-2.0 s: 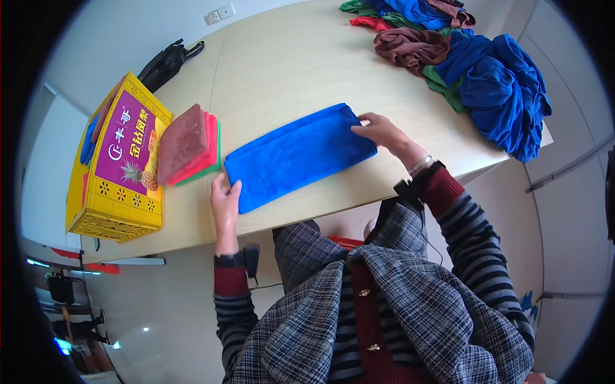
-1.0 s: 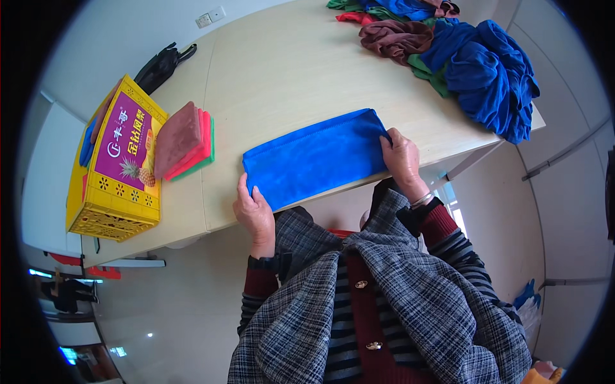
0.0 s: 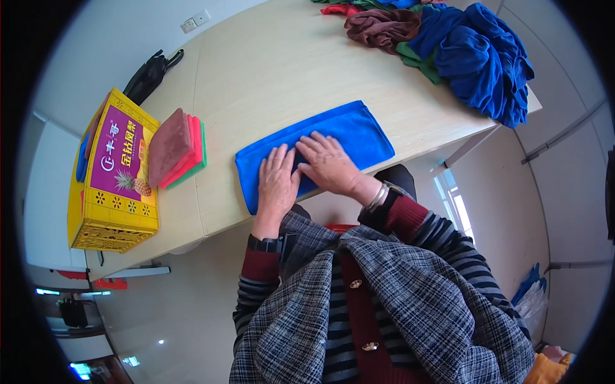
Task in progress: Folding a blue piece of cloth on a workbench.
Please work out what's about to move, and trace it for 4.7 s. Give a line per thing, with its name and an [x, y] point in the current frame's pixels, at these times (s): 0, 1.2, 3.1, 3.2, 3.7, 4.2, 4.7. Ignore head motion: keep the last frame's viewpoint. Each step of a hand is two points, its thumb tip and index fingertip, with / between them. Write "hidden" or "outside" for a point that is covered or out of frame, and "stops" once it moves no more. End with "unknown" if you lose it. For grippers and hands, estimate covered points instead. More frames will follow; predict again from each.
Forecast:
blue folded cloth: [312, 154] [312, 154] [312, 154] [312, 154] [302, 158] [322, 146] [338, 140]
left hand: [297, 169]/[292, 150] [274, 191]/[271, 166] [254, 186]/[237, 182] [260, 180]/[245, 177] [240, 181]/[242, 170] [295, 126]/[294, 115] [352, 121]/[347, 119]
right hand: [304, 165]/[300, 143] [353, 152]/[348, 131] [369, 132]/[374, 107] [333, 140]/[334, 113] [291, 155]/[294, 130] [297, 161]/[295, 137] [323, 209]/[319, 191]

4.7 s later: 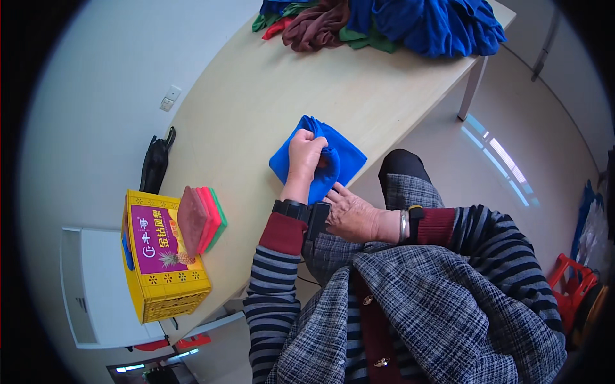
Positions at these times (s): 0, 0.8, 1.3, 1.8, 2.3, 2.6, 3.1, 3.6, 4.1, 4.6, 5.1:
blue folded cloth: [319, 160] [323, 163] [323, 163] [314, 170] [303, 179] stops
left hand: [323, 137]/[318, 137] [312, 180]/[302, 162] [330, 186]/[309, 162] [329, 184]/[303, 166] [313, 197]/[291, 189] [302, 197]/[286, 182] [288, 198]/[273, 187] [302, 184]/[288, 170] [305, 184]/[291, 168] [320, 159]/[311, 140] [318, 159]/[311, 140]
right hand: [331, 229]/[322, 214] [339, 225]/[325, 207] [307, 176]/[299, 159] [335, 160]/[330, 139] [311, 161]/[306, 152] [289, 199]/[282, 178] [308, 184]/[301, 159] [299, 178]/[291, 157] [329, 144]/[326, 127] [344, 177]/[334, 176] [341, 199]/[330, 200]

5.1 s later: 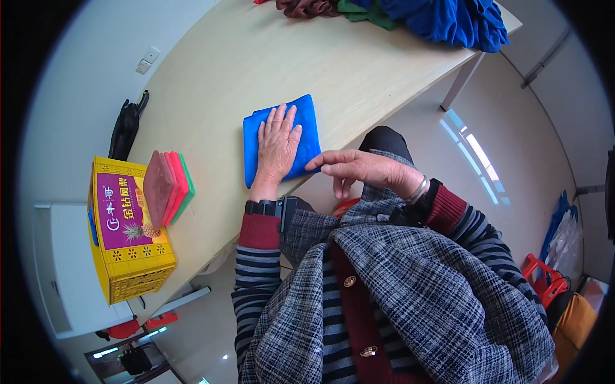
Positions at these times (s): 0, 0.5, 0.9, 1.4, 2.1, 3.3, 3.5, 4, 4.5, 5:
blue folded cloth: [283, 142] [279, 144] [282, 143] [272, 151] stops
left hand: [298, 127]/[293, 106] [302, 133]/[291, 111] [331, 165]/[325, 140] [273, 192]/[278, 177] [269, 156]/[248, 142] [276, 169]/[252, 154] [276, 170]/[249, 156] [294, 179]/[261, 161] [285, 179]/[257, 162] [277, 166]/[250, 149]
right hand: [322, 169]/[309, 171] [311, 144]/[301, 151] [275, 139]/[263, 123] [288, 148]/[280, 124] [270, 129]/[266, 111] [296, 124]/[290, 102] [288, 126]/[280, 101] [273, 143]/[264, 122] [296, 120]/[287, 97] [267, 147]/[257, 131]

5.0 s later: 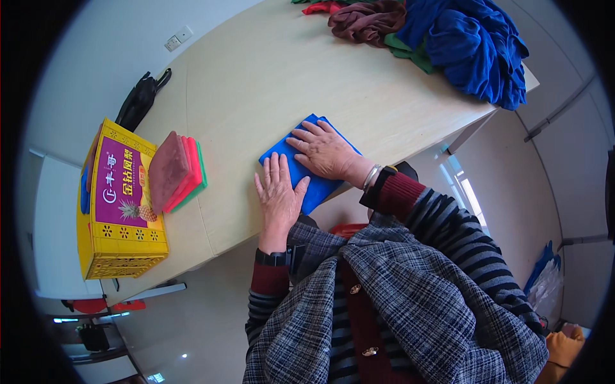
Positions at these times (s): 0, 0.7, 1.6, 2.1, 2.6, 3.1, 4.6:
blue folded cloth: [307, 163] [307, 163] [307, 163] [314, 176] [305, 165] [299, 163] [304, 155]
left hand: [305, 177]/[280, 155] [307, 180]/[277, 158] [309, 206]/[299, 171] [313, 207]/[305, 188] [259, 151]/[262, 150] [281, 162]/[274, 148] [295, 112]/[294, 108]
right hand: [299, 157]/[291, 138] [336, 134]/[334, 113] [334, 178]/[324, 147] [354, 179]/[342, 153] [311, 124]/[315, 108] [292, 167]/[284, 145] [343, 154]/[344, 145]

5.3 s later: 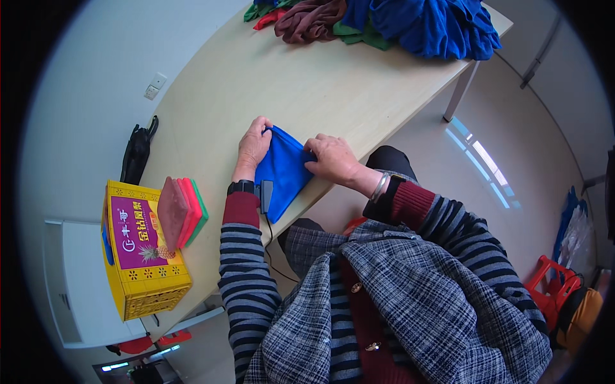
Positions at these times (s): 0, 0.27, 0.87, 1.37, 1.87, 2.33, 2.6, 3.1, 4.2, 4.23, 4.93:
blue folded cloth: [278, 175] [277, 175] [274, 173] [281, 170] [275, 170] [237, 167] [242, 172] [270, 185] stops
left hand: [268, 132]/[269, 125] [265, 130]/[265, 125] [263, 130]/[263, 125] [249, 152]/[246, 143] [253, 169]/[239, 163] [213, 162]/[209, 158] [259, 187]/[250, 179] [271, 204]/[260, 193] [266, 179]/[254, 163] [266, 180]/[254, 163] [261, 189]/[246, 174]
right hand: [309, 164]/[309, 152] [307, 164]/[308, 154] [313, 164]/[316, 160] [259, 177]/[252, 166] [265, 157]/[262, 135] [291, 128]/[294, 115] [300, 129]/[300, 120] [259, 183]/[251, 169] [266, 181]/[260, 158] [268, 180]/[262, 157] [254, 194]/[251, 167]

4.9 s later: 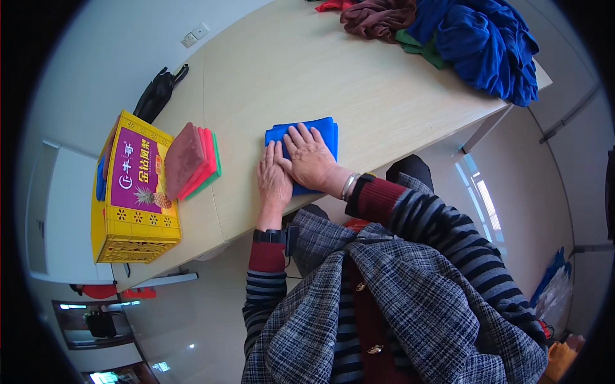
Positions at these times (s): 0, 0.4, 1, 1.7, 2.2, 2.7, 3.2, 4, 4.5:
left hand: [288, 159]/[276, 140] [277, 156]/[267, 142] [286, 156]/[284, 144] [493, 364]/[514, 331] [501, 365]/[519, 337] [490, 381]/[508, 358] outside/[495, 378] [278, 157]/[274, 146] [284, 164]/[272, 146]
right hand: [282, 161]/[286, 134] [293, 163]/[300, 133] [308, 169]/[313, 137] unknown

